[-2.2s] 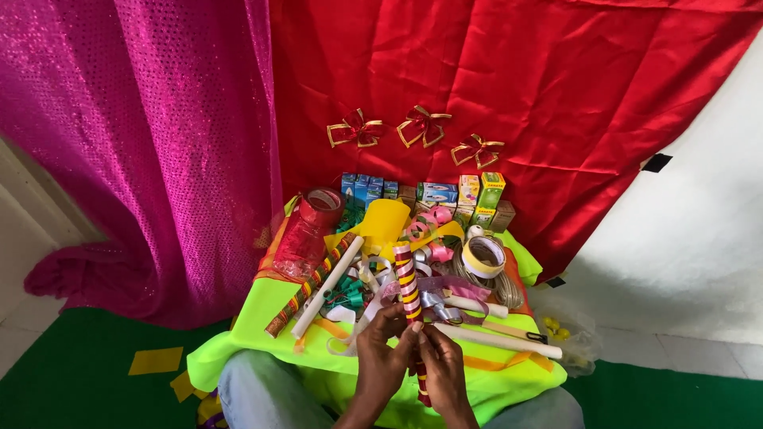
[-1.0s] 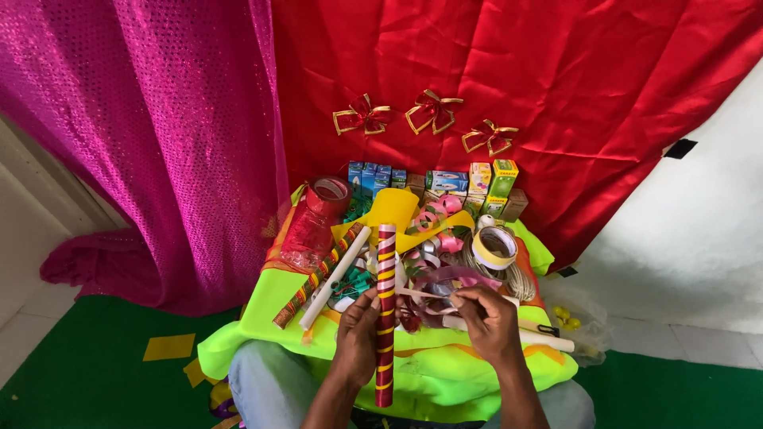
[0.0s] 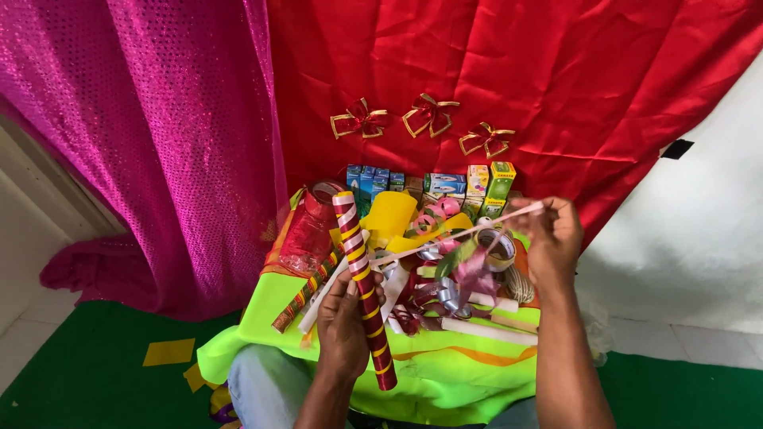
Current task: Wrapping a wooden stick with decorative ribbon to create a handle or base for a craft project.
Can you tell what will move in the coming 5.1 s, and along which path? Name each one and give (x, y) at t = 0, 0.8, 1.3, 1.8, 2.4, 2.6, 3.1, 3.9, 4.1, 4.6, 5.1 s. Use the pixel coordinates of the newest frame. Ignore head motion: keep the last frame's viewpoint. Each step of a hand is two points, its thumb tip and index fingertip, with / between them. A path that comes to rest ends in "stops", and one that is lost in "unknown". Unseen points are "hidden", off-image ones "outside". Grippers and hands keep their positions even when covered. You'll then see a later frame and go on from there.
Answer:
maroon and yellow striped stick: (365, 291) (370, 296) (345, 282) (269, 263) (383, 294) (432, 315) (403, 320) (412, 373) (413, 375) (418, 375) (402, 367)
thin pale pink ribbon: (459, 235) (437, 257) (384, 258) (306, 249) (382, 269) (433, 296) (430, 309) (439, 358) (439, 362) (440, 366) (433, 362)
maroon satin ribbon: (385, 378) (390, 380) (376, 368) (344, 350) (388, 411) (414, 413) (385, 399) outside outside outside outside
left hand: (355, 288)/(363, 271) (362, 289)/(370, 276) (336, 281)/(346, 265) (267, 278)/(271, 250) (377, 290)/(396, 278) (422, 315)/(441, 302) (399, 311)/(415, 303) (409, 371)/(425, 363) (407, 373)/(429, 368) (419, 399)/(433, 394) (392, 374)/(421, 377)
right hand: (535, 206)/(535, 203) (482, 232)/(478, 240) (439, 282)/(430, 263) (427, 287)/(424, 284) (445, 273)/(436, 258) (467, 290)/(447, 273) (448, 317)/(447, 328) (447, 354)/(450, 369) (450, 358)/(453, 373) (451, 362)/(454, 379) (447, 365)/(446, 379)

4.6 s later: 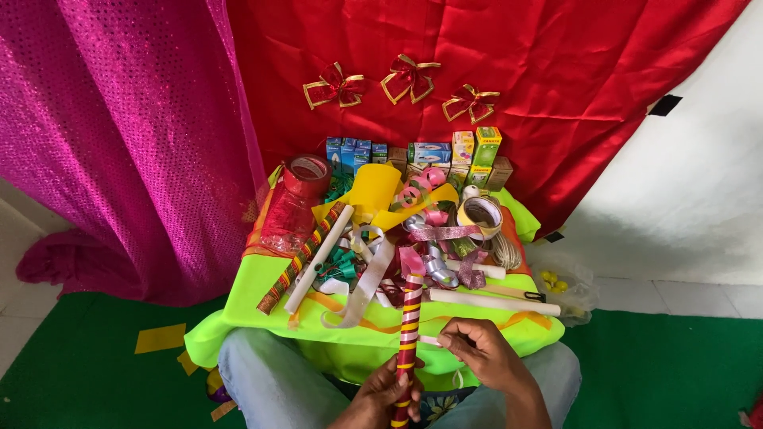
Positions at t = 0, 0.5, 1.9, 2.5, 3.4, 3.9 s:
maroon and yellow striped stick: (408, 349) (392, 343) (405, 323) (397, 330) (393, 326) (390, 250)
thin pale pink ribbon: (429, 341) (421, 337) (417, 334) (414, 332) (413, 328) (394, 258)
maroon satin ribbon: (401, 415) (384, 415) hidden (393, 414) (380, 412) (416, 326)
left hand: (409, 373)/(423, 367) (382, 351)/(411, 351) (425, 345)/(427, 325) (421, 348)/(407, 334) (395, 334)/(410, 314) (400, 263)/(408, 245)
right hand: (440, 336)/(443, 352) (436, 339)/(436, 353) (417, 334)/(414, 344) (419, 338)/(420, 349) (423, 333)/(422, 343) (414, 295)/(417, 264)

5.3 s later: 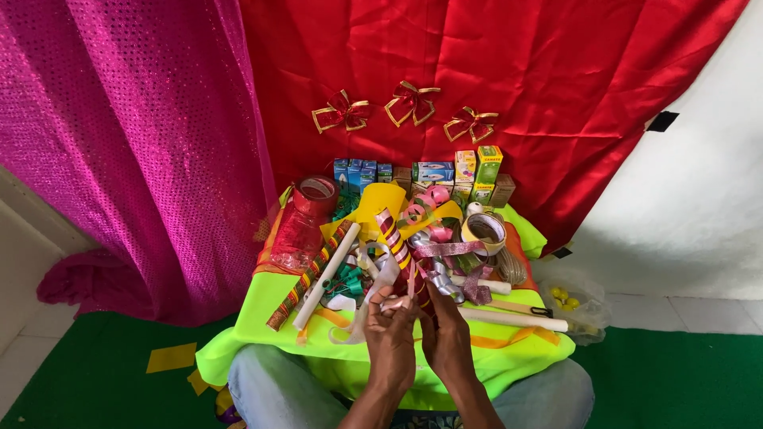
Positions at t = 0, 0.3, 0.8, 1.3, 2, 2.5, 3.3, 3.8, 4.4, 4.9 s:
maroon and yellow striped stick: (411, 274) (416, 274) (413, 278) (414, 288) (406, 298) (409, 306) (421, 290) (417, 297) (414, 303) (422, 304)
thin pale pink ribbon: (402, 294) (404, 293) (396, 284) (395, 283) (386, 286) (390, 293) (400, 296) (402, 299) (398, 301) (406, 302)
maroon satin ribbon: (428, 307) (431, 306) (427, 314) (431, 361) (426, 370) (426, 380) (429, 312) (431, 372) (429, 383) (435, 388)
left hand: (407, 301)/(392, 288) (398, 303)/(389, 292) (386, 292)/(376, 282) (393, 284)/(383, 274) (391, 286)/(382, 280) (404, 295)/(393, 283) (390, 296)/(382, 296) (395, 301)/(387, 296) (404, 298)/(397, 297) (413, 299)/(405, 292)
right hand: (424, 310)/(428, 279) (423, 311)/(431, 280) (417, 317)/(421, 283) (421, 327)/(419, 292) (413, 334)/(408, 303) (422, 337)/(403, 321) (418, 316)/(421, 298) (424, 325)/(418, 303) (424, 328)/(427, 286) (434, 330)/(434, 290)

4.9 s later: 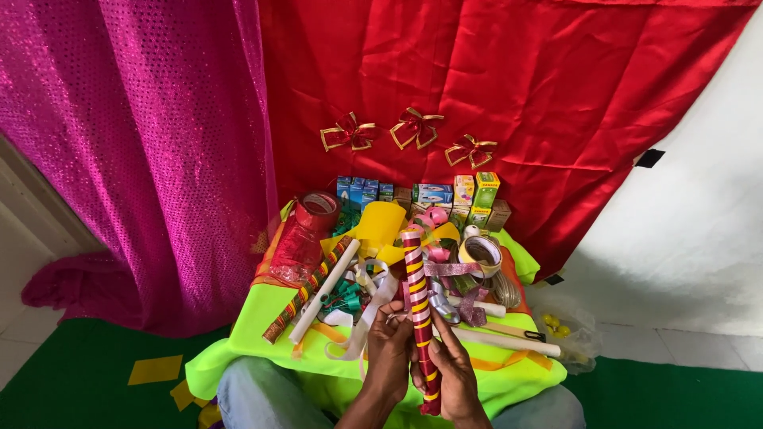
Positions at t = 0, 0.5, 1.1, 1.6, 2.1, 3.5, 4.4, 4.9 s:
maroon and yellow striped stick: (421, 321) (423, 320) (421, 321) (413, 325) (391, 307) (366, 301) (371, 285) (368, 191)
thin pale pink ribbon: (405, 317) (408, 317) (411, 318) (408, 319) (388, 306) (378, 350) (382, 351) (373, 181)
maroon satin ribbon: (430, 405) (433, 406) (431, 406) (429, 407) (406, 388) (433, 337) (448, 310) (462, 235)
left hand: (413, 314)/(404, 307) (419, 317)/(397, 294) (408, 318)/(420, 317) (415, 321)/(422, 313) (399, 312)/(390, 313) (362, 303)/(355, 294) (374, 287)/(367, 280) (372, 195)/(361, 194)
right hand: (432, 346)/(432, 307) (436, 347)/(435, 308) (433, 345)/(432, 307) (423, 347)/(423, 308) (401, 354)/(413, 314) (442, 332)/(450, 304) (446, 324)/(458, 302) (477, 271)/(488, 248)

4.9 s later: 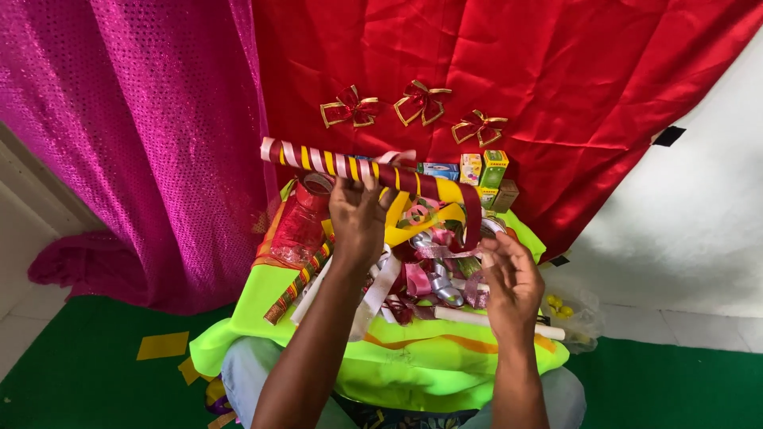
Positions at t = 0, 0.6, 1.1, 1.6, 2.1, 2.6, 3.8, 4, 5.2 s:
maroon and yellow striped stick: (371, 174) (380, 277) (381, 281) (378, 282) (380, 287) (376, 284) (367, 274) (367, 276) (368, 281)
thin pale pink ribbon: (376, 163) (376, 277) (372, 278) (372, 280) (380, 285) (377, 282) (364, 273) (364, 273) (368, 281)
maroon satin ribbon: (470, 222) (448, 312) (455, 300) (450, 305) (424, 300) (412, 295) (406, 285) (407, 289) (420, 294)
left hand: (375, 179)/(363, 177) (375, 279)/(366, 266) (381, 282)/(374, 272) (378, 279)/(375, 275) (388, 283)/(386, 286) (384, 278)/(382, 279) (376, 271)/(371, 263) (377, 273)/(373, 265) (374, 280)/(371, 277)
right hand: (484, 259)/(497, 235) (467, 294)/(464, 278) (436, 308)/(438, 284) (438, 308)/(446, 282) (410, 309)/(419, 283) (407, 303)/(410, 283) (405, 295)/(405, 276) (401, 299)/(405, 281) (416, 306)/(417, 280)

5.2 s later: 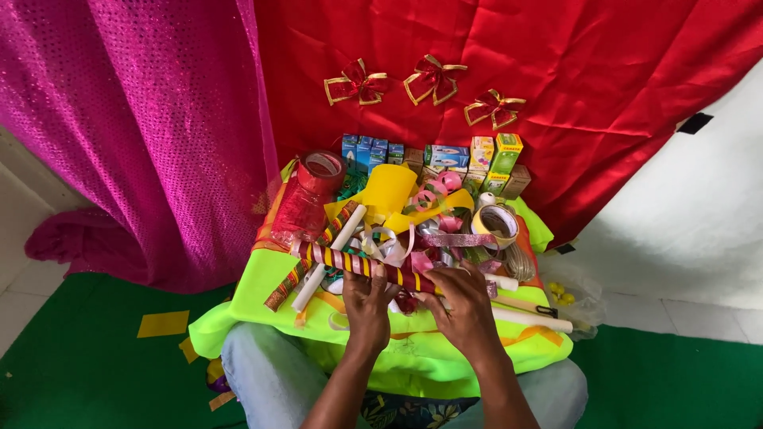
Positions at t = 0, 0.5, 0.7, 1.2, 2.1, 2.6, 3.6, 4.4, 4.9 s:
maroon and yellow striped stick: (373, 269) (372, 270) (372, 270) (375, 273) (371, 274) (360, 262) (371, 268) (372, 275) (364, 276)
thin pale pink ribbon: (373, 269) (371, 269) (371, 268) (364, 267) (366, 269) (360, 260) (371, 267) (367, 273) (360, 273)
maroon satin ribbon: (427, 285) (423, 284) (421, 284) (451, 296) (461, 310) (427, 296) (442, 304) (436, 308) (435, 307)
left hand: (379, 269)/(375, 265) (376, 265)/(369, 256) (373, 264)/(369, 266) (367, 262)/(360, 273) (375, 269)/(368, 274) (359, 257)/(351, 271) (377, 261)/(365, 273) (366, 264)/(357, 274) (361, 267)/(352, 276)
right hand: (422, 297)/(425, 270) (418, 294)/(422, 271) (419, 293)/(423, 271) (443, 300)/(441, 263) (467, 279)/(452, 278) (434, 321)/(425, 331) (450, 304)/(448, 292) (432, 319)/(450, 296) (431, 325)/(441, 305)

